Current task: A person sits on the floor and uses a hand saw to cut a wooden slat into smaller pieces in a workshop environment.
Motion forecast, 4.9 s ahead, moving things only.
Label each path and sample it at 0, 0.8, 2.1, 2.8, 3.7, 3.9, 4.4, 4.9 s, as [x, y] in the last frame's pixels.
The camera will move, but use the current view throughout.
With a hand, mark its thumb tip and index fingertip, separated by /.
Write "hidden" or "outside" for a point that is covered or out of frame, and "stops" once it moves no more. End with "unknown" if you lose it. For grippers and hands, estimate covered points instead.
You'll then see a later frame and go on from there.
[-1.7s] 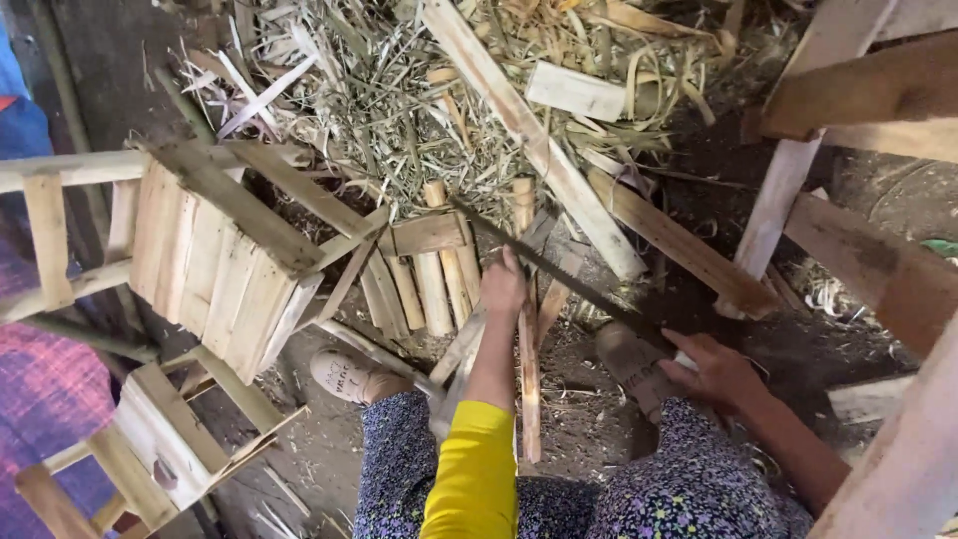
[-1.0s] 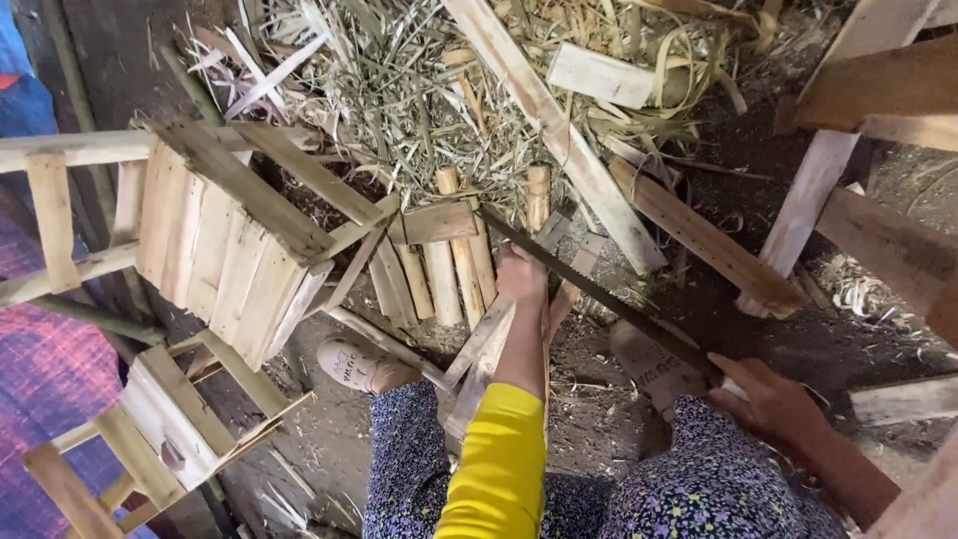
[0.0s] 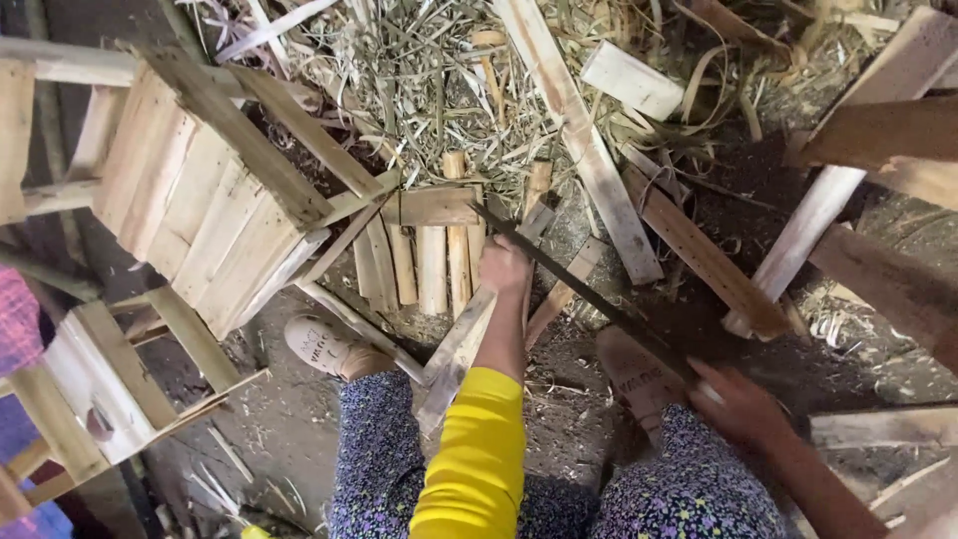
hand saw: [602, 304] [578, 278] [640, 337] [619, 316] [640, 324] [647, 321] [571, 250] [596, 275]
left hand: [500, 238]/[504, 248] [512, 241]/[518, 250] [512, 240]/[519, 251] [495, 243]/[507, 255] [545, 263]/[521, 242] [534, 253]/[532, 227] [541, 240]/[532, 232] [534, 237]/[529, 226]
right hand: [697, 406]/[694, 370] [654, 367]/[662, 335] [736, 447]/[736, 407] [713, 409]/[709, 376] [732, 434]/[730, 394] [740, 429]/[734, 390] [642, 336]/[646, 309] [672, 361]/[677, 335]

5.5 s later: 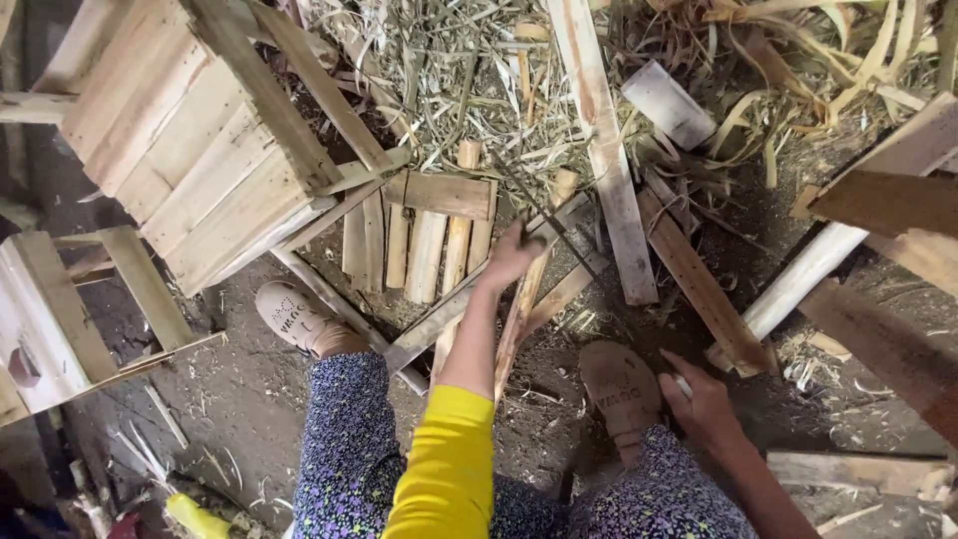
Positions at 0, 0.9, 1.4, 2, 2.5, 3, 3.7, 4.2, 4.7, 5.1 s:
hand saw: [599, 281] [598, 285] [584, 258] [609, 299] [596, 273] [598, 276] [625, 323] [589, 261] [578, 261] [606, 274]
left hand: [542, 242]/[527, 207] [528, 215]/[528, 227] [526, 213]/[525, 220] [523, 210]/[523, 220] [525, 210]/[530, 232] [511, 207]/[522, 239] [532, 231]/[522, 219] [556, 234]/[531, 211] [540, 238]/[532, 222] [561, 253]/[530, 210]
right hand: [665, 381]/[666, 352] [661, 394]/[668, 357] [649, 371]/[654, 338] [676, 409]/[680, 375] [664, 387]/[668, 352] [675, 379]/[674, 344] [715, 448]/[718, 406] [638, 355]/[645, 324] [634, 367]/[649, 327] [652, 394]/[661, 358]

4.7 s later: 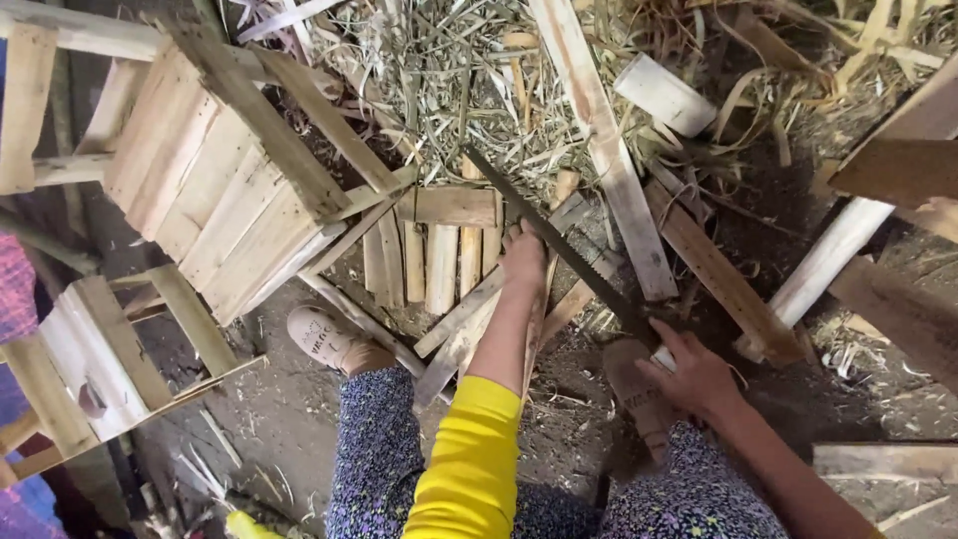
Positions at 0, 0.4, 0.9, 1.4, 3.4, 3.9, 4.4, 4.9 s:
hand saw: [576, 262] [604, 272] [636, 271] [615, 250] [660, 513] outside [636, 302] [599, 276]
left hand: [540, 244]/[531, 230] [561, 256]/[527, 217] [356, 533]/[331, 482] outside unknown
right hand: [641, 362]/[654, 322] [660, 387]/[667, 351] [680, 380]/[701, 322] [690, 335]/[696, 292] outside outside [691, 442]/[722, 388] [659, 401]/[662, 355]

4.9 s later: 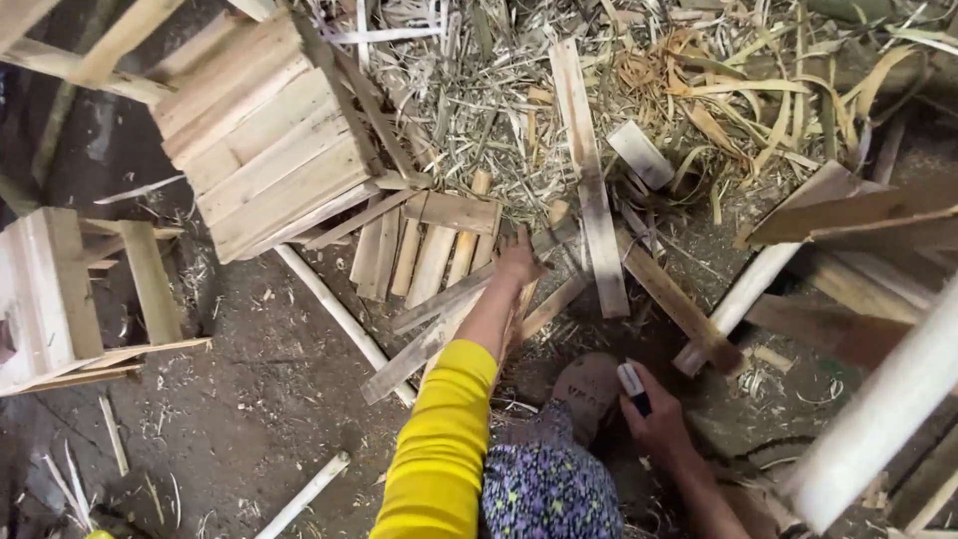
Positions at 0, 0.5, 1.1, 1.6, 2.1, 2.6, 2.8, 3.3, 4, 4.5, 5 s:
hand saw: [587, 296] [573, 271] [573, 284] [584, 303] [559, 267] [605, 321] [576, 277] [577, 292] [564, 284] [593, 343] [592, 335]
pair of thin grey wooden slats: [473, 292] [479, 280] [476, 277] [467, 277] [464, 280] [467, 278] [472, 274] [469, 273] [463, 275] [469, 271] [468, 266]
left hand: [550, 273]/[521, 225] [539, 257]/[533, 220] [536, 256]/[520, 222] [538, 256]/[521, 230] [527, 256]/[518, 233] [535, 254]/[522, 229] [528, 250]/[527, 229] [534, 250]/[524, 220] [520, 226]/[509, 220] [517, 217]/[513, 230] [519, 216]/[522, 233]
right hand: [626, 401]/[631, 363] [616, 392]/[630, 359] [615, 395]/[619, 366] [636, 401]/[643, 376] [613, 374]/[619, 348] [665, 425]/[667, 397] [631, 382]/[637, 355] [626, 399]/[630, 372] [610, 392]/[614, 364] [647, 471]/[655, 437] [645, 439]/[652, 410]

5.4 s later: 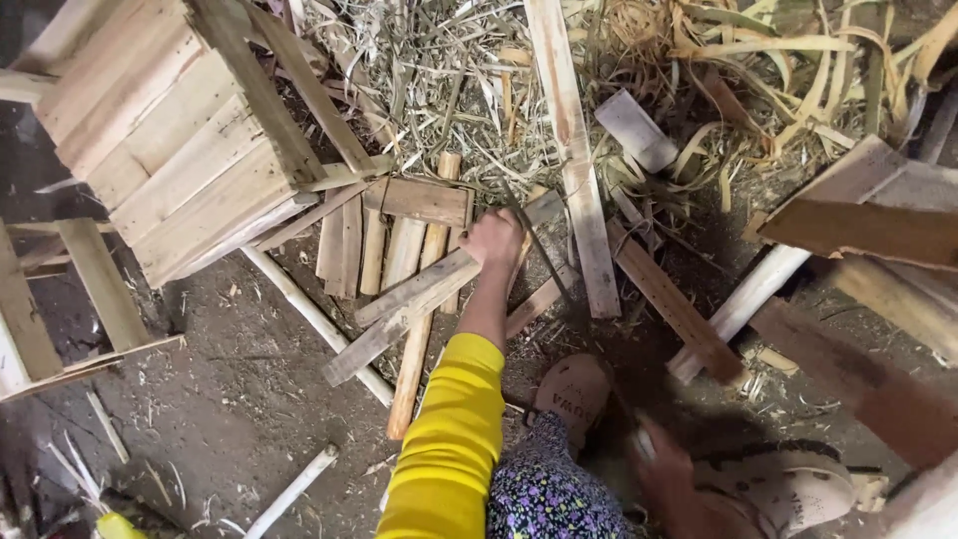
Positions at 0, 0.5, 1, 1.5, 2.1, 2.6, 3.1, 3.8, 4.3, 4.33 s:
hand saw: [578, 319] [597, 334] [568, 313] [560, 288] [560, 307] [549, 287] [531, 252] [550, 287] [533, 257] [541, 274]
left hand: [504, 211]/[511, 234] [514, 211]/[517, 228] [502, 204]/[505, 224] [509, 208]/[505, 212] [501, 211]/[499, 222] [501, 212]/[496, 218] [502, 208]/[501, 214] [497, 201]/[494, 238] [496, 204]/[501, 226] [494, 203]/[503, 228]
right hand: [634, 451]/[638, 414] [650, 465]/[660, 428] [619, 429]/[627, 396] [613, 402]/[620, 371] [615, 417]/[617, 390] [601, 401]/[610, 366] [587, 375]/[585, 350] [606, 406]/[613, 371] [585, 376]/[594, 340] [594, 392]/[604, 359]

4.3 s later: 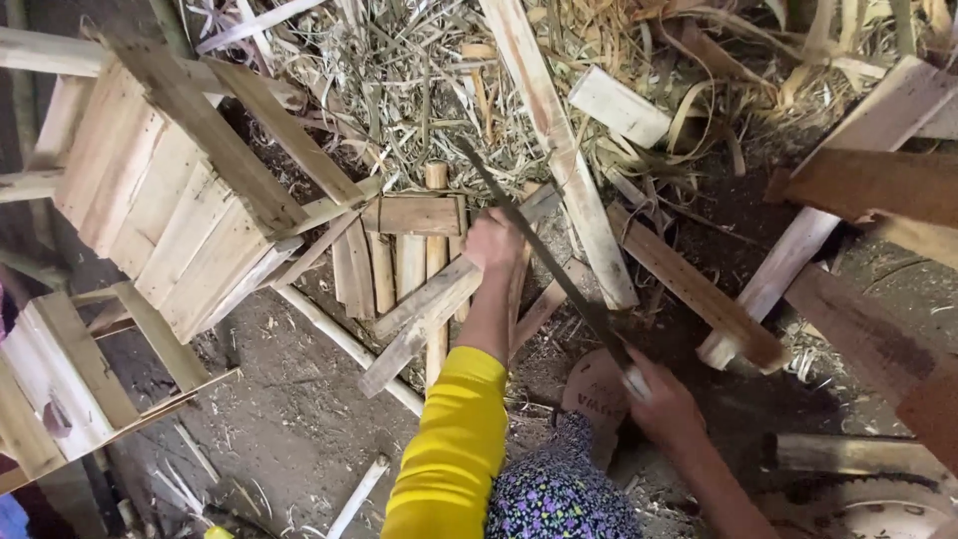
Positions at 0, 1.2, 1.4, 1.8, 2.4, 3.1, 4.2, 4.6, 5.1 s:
hand saw: [555, 271] [528, 231] [572, 287] [555, 269] [579, 291] [553, 252] [569, 271] [558, 266] [519, 211]
right hand: [626, 389]/[634, 353] [601, 350]/[603, 311] [651, 400]/[652, 361] [631, 396]/[634, 353] [656, 418]/[659, 373] [629, 364]/[627, 323] [644, 383]/[644, 340] [639, 379]/[630, 352] [591, 322]/[592, 282]

